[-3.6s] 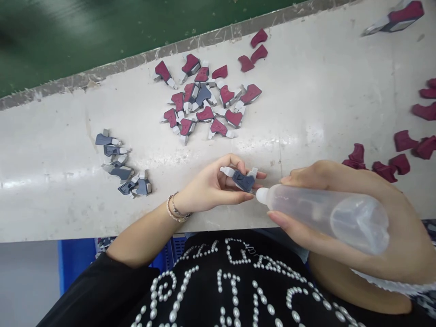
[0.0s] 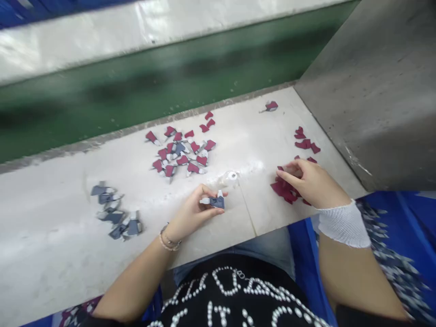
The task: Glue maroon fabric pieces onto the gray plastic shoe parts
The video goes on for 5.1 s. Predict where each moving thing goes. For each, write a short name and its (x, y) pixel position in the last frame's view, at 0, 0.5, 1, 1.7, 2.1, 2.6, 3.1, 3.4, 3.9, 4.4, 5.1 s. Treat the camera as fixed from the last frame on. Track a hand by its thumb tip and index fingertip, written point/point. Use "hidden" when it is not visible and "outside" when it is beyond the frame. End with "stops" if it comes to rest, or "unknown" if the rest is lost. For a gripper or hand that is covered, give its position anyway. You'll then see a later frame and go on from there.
gray plastic shoe part: (216, 201) (205, 214) (217, 210) (218, 208) (219, 209) (220, 212) (222, 216) (219, 215) (227, 224) (226, 226) (228, 230)
maroon fabric piece: (281, 172) (267, 192) (250, 215) (223, 210) (223, 210) (223, 214) (225, 219) (222, 216) (228, 232) (227, 233) hidden
left hand: (223, 209)/(212, 199) (210, 236)/(199, 218) (231, 235)/(215, 212) (221, 217)/(215, 211) (226, 220)/(218, 212) (228, 225)/(221, 217) (230, 231)/(224, 221) (226, 229)/(219, 221) (234, 242)/(224, 239) (236, 244)/(234, 242) (236, 248)/(233, 243)

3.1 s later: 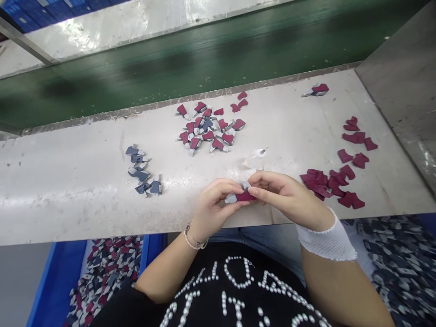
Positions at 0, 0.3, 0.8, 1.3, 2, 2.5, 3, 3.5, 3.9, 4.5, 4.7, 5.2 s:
translucent glue bottle: (256, 156) (256, 156) (256, 156) (256, 156) (256, 156) (256, 156) (256, 156) (262, 157) (280, 161) (314, 167) (312, 168) (318, 155)
gray plastic shoe part: (240, 193) (239, 191) (245, 201) (244, 204) (246, 208) (241, 208) (224, 143) (229, 141) stops
maroon fabric piece: (245, 196) (242, 192) (246, 209) (244, 210) hidden hidden (227, 146) (229, 140) stops
gray plastic shoe part: (133, 151) (133, 151) (133, 151) (133, 151) (133, 151) (133, 151) (133, 151) (142, 158) (144, 152) (236, 166) (246, 180) (243, 176)
left hand: (249, 204)/(245, 193) (247, 200)/(240, 190) (254, 214)/(241, 210) (255, 216)/(253, 216) (255, 220)/(251, 217) (252, 222)/(254, 217) (227, 141)/(223, 155) (149, 153)/(143, 147) (146, 145)/(144, 143) (236, 173)/(240, 154) (248, 186)/(249, 172) (238, 163)/(240, 172)
right hand: (246, 187)/(248, 195) (249, 189)/(245, 189) (258, 206)/(250, 212) (254, 209)/(249, 215) (253, 213)/(245, 215) (251, 210)/(241, 213) (266, 172)/(265, 160) (251, 163)/(251, 150) unknown

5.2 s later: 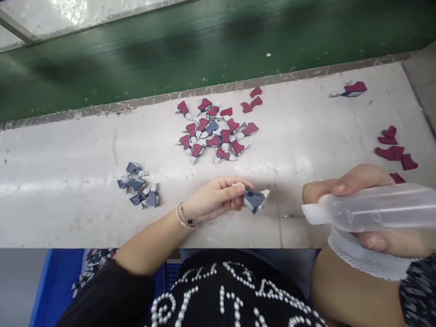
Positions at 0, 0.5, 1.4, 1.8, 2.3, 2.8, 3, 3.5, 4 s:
translucent glue bottle: hidden (324, 201) (295, 201) (290, 206) (291, 207) (301, 213) (300, 213) (304, 209) (295, 209)
left hand: (250, 188)/(250, 193) (260, 211)/(253, 188) (262, 218)/(255, 194) (261, 217)/(255, 194) (261, 217)/(255, 194) (259, 212)/(252, 191) (258, 212)/(250, 191) (259, 219)/(253, 196) (255, 222)/(256, 197)
right hand: (357, 229)/(335, 194) (285, 209)/(298, 194) (263, 206)/(281, 201) (262, 213)/(278, 210) (261, 214)/(280, 211) (267, 220)/(284, 214) (269, 219)/(284, 213) (272, 210)/(293, 208) (268, 208)/(289, 209)

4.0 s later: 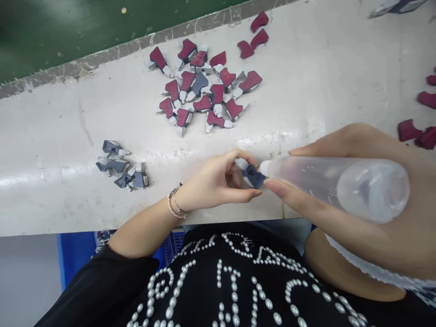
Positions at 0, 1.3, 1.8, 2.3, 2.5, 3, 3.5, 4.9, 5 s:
translucent glue bottle: hidden hidden hidden hidden (311, 109) (282, 134) (288, 132) stops
gray plastic shoe part: (252, 174) (250, 173) (247, 170) (249, 171) (246, 167) (241, 170) (246, 166) (246, 159) (244, 160)
maroon fabric piece: hidden hidden hidden hidden hidden hidden (343, 163) (250, 175) (250, 168)
left hand: (255, 197)/(257, 169) (259, 197)/(255, 170) (256, 197)/(251, 164) (260, 199)/(250, 168) (258, 193)/(249, 165) (263, 201)/(237, 166) (262, 187)/(245, 162) (255, 171)/(243, 159) (254, 172)/(244, 158)

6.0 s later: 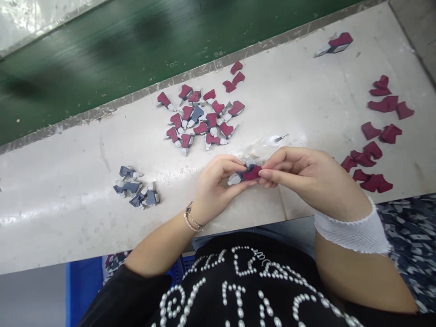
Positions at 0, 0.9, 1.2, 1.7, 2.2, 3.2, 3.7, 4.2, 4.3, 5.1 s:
gray plastic shoe part: (246, 173) (247, 179) (247, 176) (246, 172) (248, 178) (260, 185) (258, 186) (254, 179) (253, 178) (256, 185)
maroon fabric piece: (251, 174) (252, 181) (250, 178) (246, 176) (249, 182) (264, 191) (262, 194) (258, 194) (257, 194) (252, 194)
left hand: (255, 184)/(246, 170) (259, 196)/(252, 177) (256, 191)/(251, 175) (254, 186)/(245, 172) (260, 194)/(246, 183) (266, 206)/(265, 194) (263, 202)/(263, 193) (255, 192)/(253, 191) (254, 189)/(251, 191) (262, 200)/(253, 200)
right hand: (256, 172)/(262, 176) (257, 172)/(254, 178) (257, 166)/(252, 174) (254, 176)/(245, 170) (251, 171)/(259, 182) (262, 194)/(253, 183) (260, 192)/(264, 199) (253, 183)/(251, 186) (253, 181)/(251, 185) (260, 190)/(252, 187)

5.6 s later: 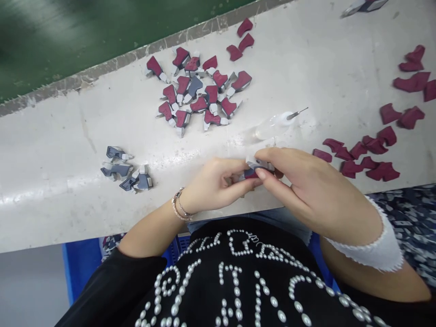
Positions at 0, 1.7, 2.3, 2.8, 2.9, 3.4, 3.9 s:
translucent glue bottle: (275, 124) (275, 124) (244, 131) (341, 113) (358, 107) (305, 85) (277, 123)
gray plastic shoe part: (258, 168) (212, 122) stops
gray plastic shoe part: (143, 181) (143, 181) (177, 175) (203, 144) (212, 144) (223, 154) (228, 157)
left hand: (264, 186)/(259, 184) (159, 169)/(170, 161) (179, 175)/(183, 167) (196, 131)/(213, 129) (201, 132)/(219, 133) (233, 169)/(231, 150) (238, 170)/(234, 152)

